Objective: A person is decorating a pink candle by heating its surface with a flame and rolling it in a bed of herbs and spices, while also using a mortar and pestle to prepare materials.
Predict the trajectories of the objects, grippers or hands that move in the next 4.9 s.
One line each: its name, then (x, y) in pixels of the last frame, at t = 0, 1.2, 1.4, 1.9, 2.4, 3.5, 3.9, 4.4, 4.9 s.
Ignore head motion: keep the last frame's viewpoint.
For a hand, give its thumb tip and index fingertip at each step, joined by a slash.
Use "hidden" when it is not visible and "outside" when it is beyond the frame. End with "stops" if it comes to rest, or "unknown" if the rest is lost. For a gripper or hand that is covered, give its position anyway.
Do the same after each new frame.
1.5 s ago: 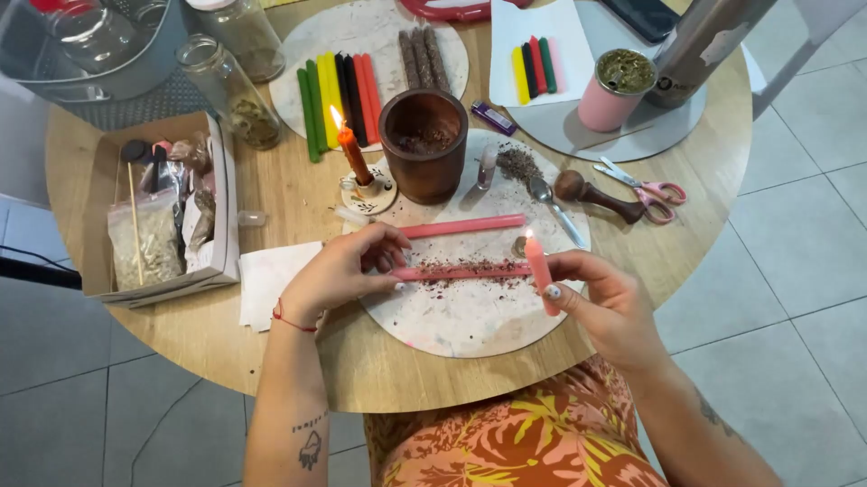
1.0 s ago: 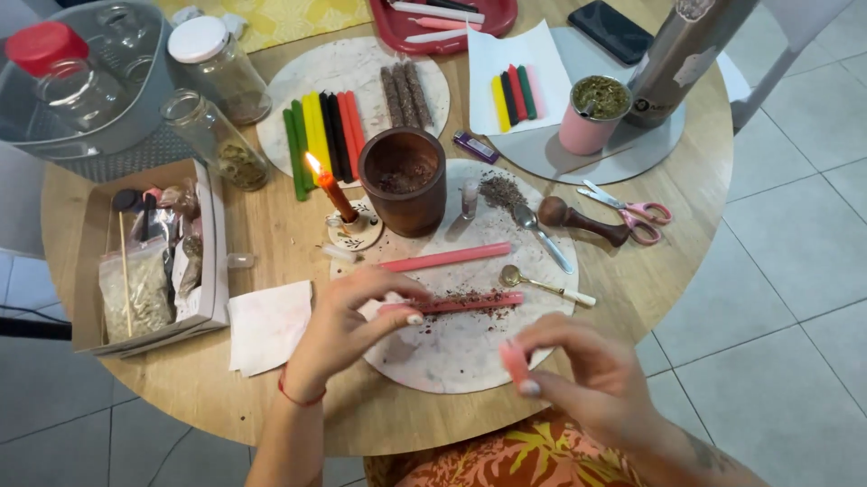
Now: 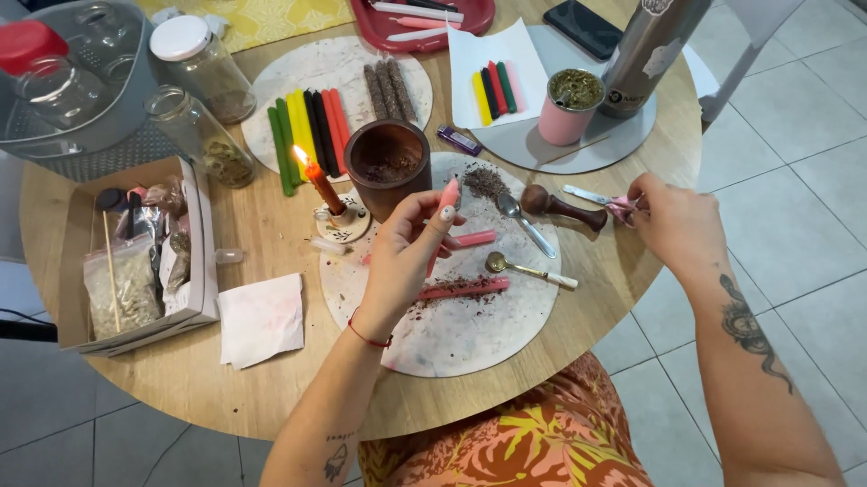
short pink candle: (443, 216) (456, 227) (457, 227) (456, 228) (452, 229) (444, 227) (401, 155) (349, 160) (361, 162)
pink-handled scissors: (612, 204) (505, 236) (506, 236) (507, 240) (506, 239) (523, 240) stops
left hand: (449, 205)/(458, 200) (463, 226)/(465, 206) (464, 228)/(464, 207) (461, 229)/(468, 208) (458, 227)/(464, 207) (437, 223)/(439, 198) (368, 257)/(366, 278) (365, 263)/(369, 256) (374, 269)/(373, 264)
right hand: (641, 209)/(640, 202) (514, 253)/(504, 220) (517, 250)/(507, 218) (512, 258)/(502, 223) (512, 254)/(498, 223) (444, 253)/(445, 223) (415, 160)/(409, 145) (358, 163)/(355, 156) (367, 167)/(363, 154)

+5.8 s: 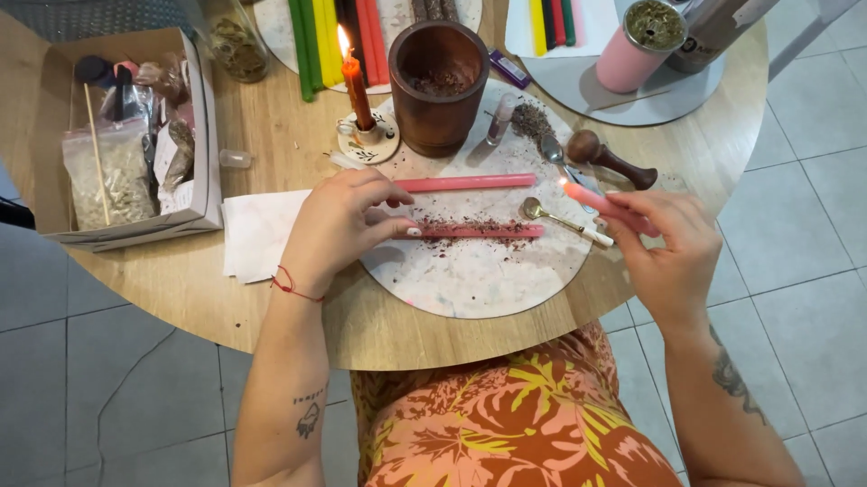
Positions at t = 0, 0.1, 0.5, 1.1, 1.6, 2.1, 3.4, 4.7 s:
short pink candle: (600, 204) (590, 208) (552, 220) (540, 218) stops
right hand: (604, 211)/(615, 196) (598, 208)/(604, 199) (572, 208)/(569, 217) (580, 200)/(553, 214) (561, 204)/(556, 210) (560, 206)/(556, 208) stops

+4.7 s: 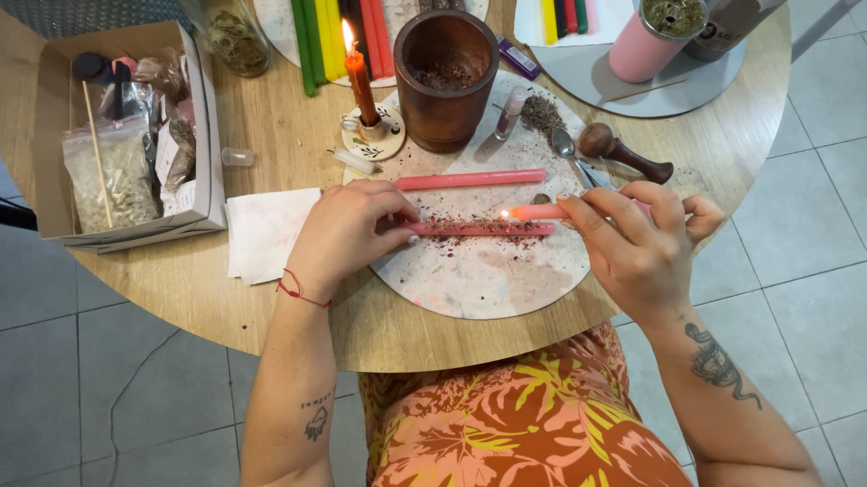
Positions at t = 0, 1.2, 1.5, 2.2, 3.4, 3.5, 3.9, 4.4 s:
right hand: (566, 202)/(564, 201) (563, 203)/(565, 202) (565, 203)/(563, 201) (563, 203)/(562, 204) (563, 203)/(562, 204) (564, 204)/(562, 203) (558, 198)/(560, 202) (587, 193)/(551, 203)

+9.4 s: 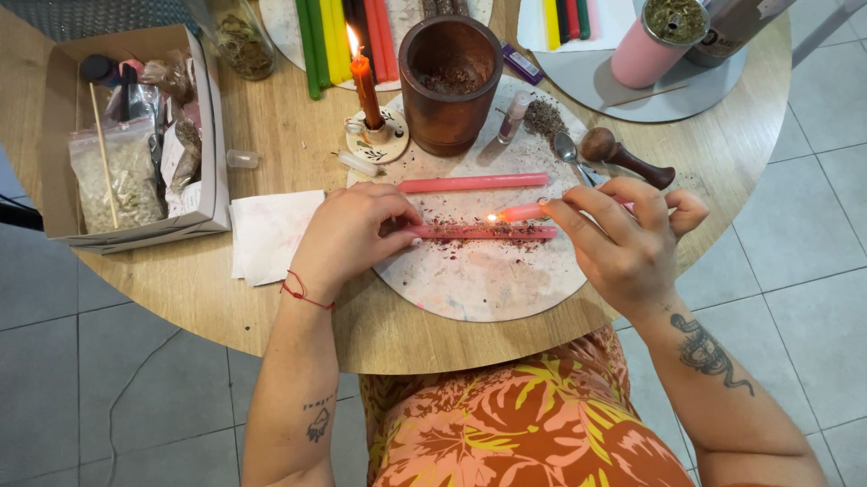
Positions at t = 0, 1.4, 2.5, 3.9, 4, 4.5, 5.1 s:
right hand: (588, 195)/(552, 204) (589, 195)/(551, 205) (585, 196)/(552, 200) (575, 193)/(549, 205) (565, 193)/(547, 206) (550, 186)/(535, 206) (552, 187)/(538, 207)

